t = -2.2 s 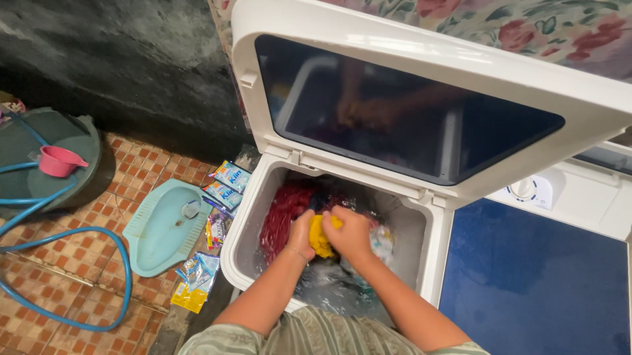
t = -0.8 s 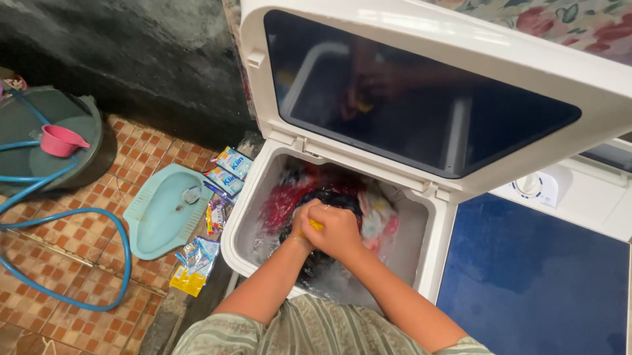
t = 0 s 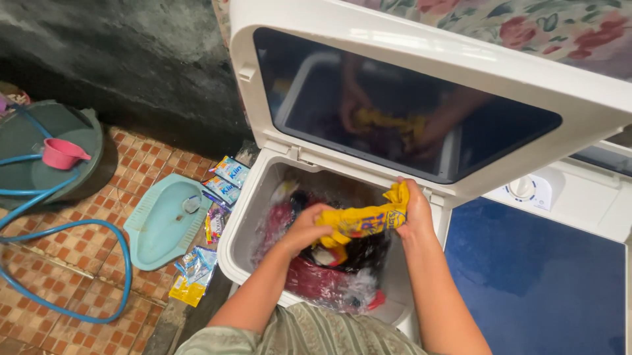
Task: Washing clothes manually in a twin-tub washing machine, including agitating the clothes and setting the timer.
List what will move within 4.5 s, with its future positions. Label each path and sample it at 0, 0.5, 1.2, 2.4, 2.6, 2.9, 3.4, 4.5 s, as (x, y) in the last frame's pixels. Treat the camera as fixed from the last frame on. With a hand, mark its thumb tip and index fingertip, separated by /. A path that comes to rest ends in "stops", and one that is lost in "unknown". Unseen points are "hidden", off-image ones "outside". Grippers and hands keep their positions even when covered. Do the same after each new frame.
yellow printed garment: (363, 220) (357, 216) (373, 204) (360, 211) (366, 209) (367, 199) (384, 191) (369, 210)
left hand: (333, 230)/(336, 212) (367, 180)/(353, 181) (389, 177)/(372, 164) (374, 183)/(355, 178) (372, 187)/(361, 182) (384, 191)/(369, 180) (406, 199)/(390, 180) (371, 189)/(356, 185)
right hand: (407, 178)/(397, 179) (367, 200)/(360, 204) (380, 180)/(369, 181) (369, 188)/(359, 190) (374, 185)/(364, 187) (374, 186)/(362, 187) (380, 182)/(371, 184) (380, 186)/(368, 185)

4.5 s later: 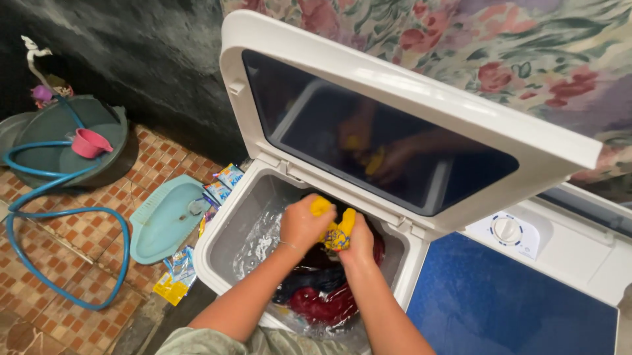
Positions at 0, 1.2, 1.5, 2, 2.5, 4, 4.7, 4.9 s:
yellow printed garment: (336, 232) (341, 228) (348, 215) (330, 223) (344, 226) (346, 216) (355, 218) (335, 230)
left hand: (333, 209)/(322, 204) (355, 198)/(345, 190) (357, 217)/(347, 207) (329, 186)/(316, 180) (359, 206)/(346, 201) (360, 211)/(346, 205) (366, 221)/(351, 215) (343, 199)/(330, 192)
right hand: (355, 210)/(344, 207) (355, 208)/(341, 209) (362, 205)/(350, 205) (350, 204)/(336, 202) (355, 202)/(340, 205) (356, 205)/(338, 206) (355, 206)/(341, 208) (347, 206)/(330, 209)

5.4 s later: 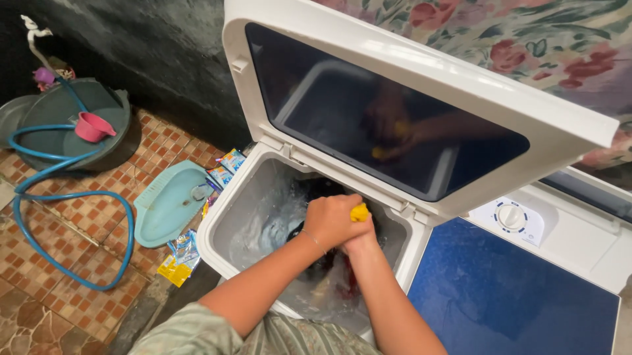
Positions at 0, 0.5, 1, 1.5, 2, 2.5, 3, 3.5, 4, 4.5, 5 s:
yellow printed garment: (359, 212) (333, 216) (343, 218) (365, 221) (335, 221) (366, 218) (340, 217) (359, 205) (366, 221) (330, 219) (366, 209)
left hand: (369, 218)/(357, 207) (330, 180)/(316, 172) (349, 190)/(338, 179) (376, 222)/(360, 213) (335, 186)/(322, 181) (375, 219)/(360, 212) (335, 194)/(323, 186) (370, 207)/(360, 193) (374, 233)/(367, 215) (330, 190)/(319, 174) (377, 213)/(366, 197)

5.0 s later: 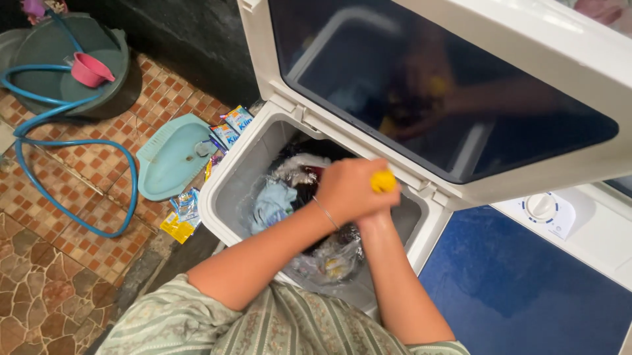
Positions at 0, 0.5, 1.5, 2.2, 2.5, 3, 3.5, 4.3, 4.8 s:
yellow printed garment: (382, 181) (342, 185) (343, 186) (336, 190) (302, 194) (264, 207) stops
white and blue wash tub lid: (420, 79) (420, 79) (420, 79) (420, 79) (420, 79) (420, 79) (400, 86) (367, 208) (304, 200)
left hand: (395, 187)/(383, 168) (348, 152)/(338, 135) (345, 154)/(331, 145) (335, 158)/(325, 141) (288, 173)/(279, 160) (275, 133)/(277, 124) (271, 86)/(250, 44) (249, 97)/(252, 92) (237, 114)/(240, 109)
right hand: (375, 170)/(361, 166) (361, 171)/(348, 171) (359, 170)/(345, 171) (353, 177)/(338, 180) (329, 194)/(329, 196) (501, 210)/(548, 226) (543, 193)/(517, 173) (440, 148)/(441, 138) (371, 128)/(374, 109)

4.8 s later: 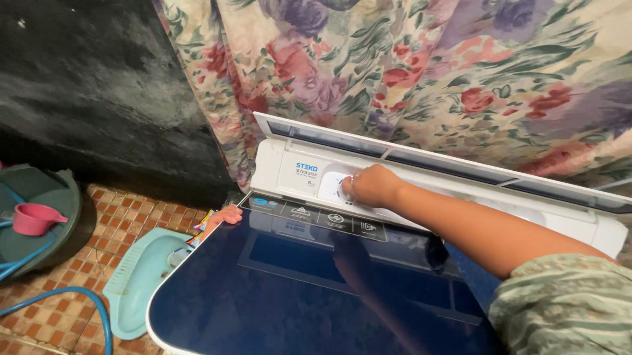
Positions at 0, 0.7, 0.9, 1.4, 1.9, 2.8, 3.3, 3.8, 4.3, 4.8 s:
yellow printed garment: (278, 299) (278, 299) (278, 299) (278, 299) (278, 299) (278, 299) (278, 299) (278, 299) (278, 299) (325, 313)
white and blue wash tub lid: (321, 286) (315, 287) (314, 287) (319, 291) (385, 160) (367, 174) stops
cream garment: (301, 259) (301, 259) (301, 259) (301, 259) (301, 259) (296, 257) (311, 254) (314, 289) (301, 258) (301, 258)
left hand: (230, 223)/(231, 217) (229, 230)/(230, 220) (229, 234)/(231, 221) (231, 231)/(232, 222) (253, 181)/(252, 162) (259, 256)/(268, 239) (260, 264)/(267, 247) (263, 250)/(270, 242) (267, 256)/(272, 249) (267, 251)/(271, 247)
right hand: (355, 197)/(350, 180) (437, 209)/(433, 201) (431, 209)/(430, 200) (420, 210)/(430, 208) (607, 319)/(594, 314) (310, 298)/(297, 272) (311, 283)/(306, 272) (381, 322)/(365, 300) (276, 288)/(274, 269) (343, 321)/(323, 296)

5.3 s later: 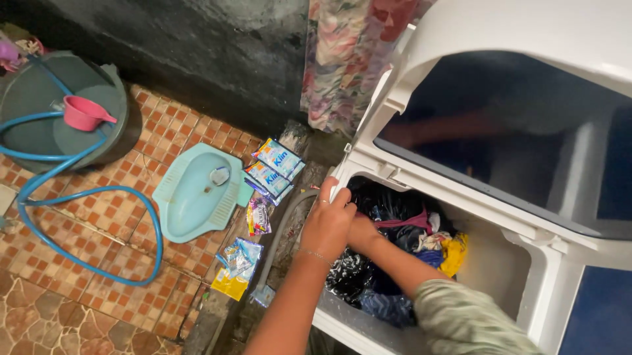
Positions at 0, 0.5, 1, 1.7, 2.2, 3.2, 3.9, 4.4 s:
black garment: (351, 273) (349, 259) (463, 294) (432, 276) (435, 274) (425, 263) (403, 253) (419, 260)
left hand: (347, 214)/(350, 210) (343, 209)/(348, 207) (352, 215)/(355, 210) (356, 227)/(357, 210) (391, 216)/(402, 225) (406, 223)/(414, 231) (389, 217)/(397, 228) (401, 226)/(409, 236)
right hand: (337, 232)/(335, 227) (348, 291)/(329, 265) (461, 281)/(468, 227) (496, 281)/(503, 256) (468, 263)/(468, 242) (444, 202)/(441, 211) (432, 208)/(427, 212) (429, 204)/(428, 211)

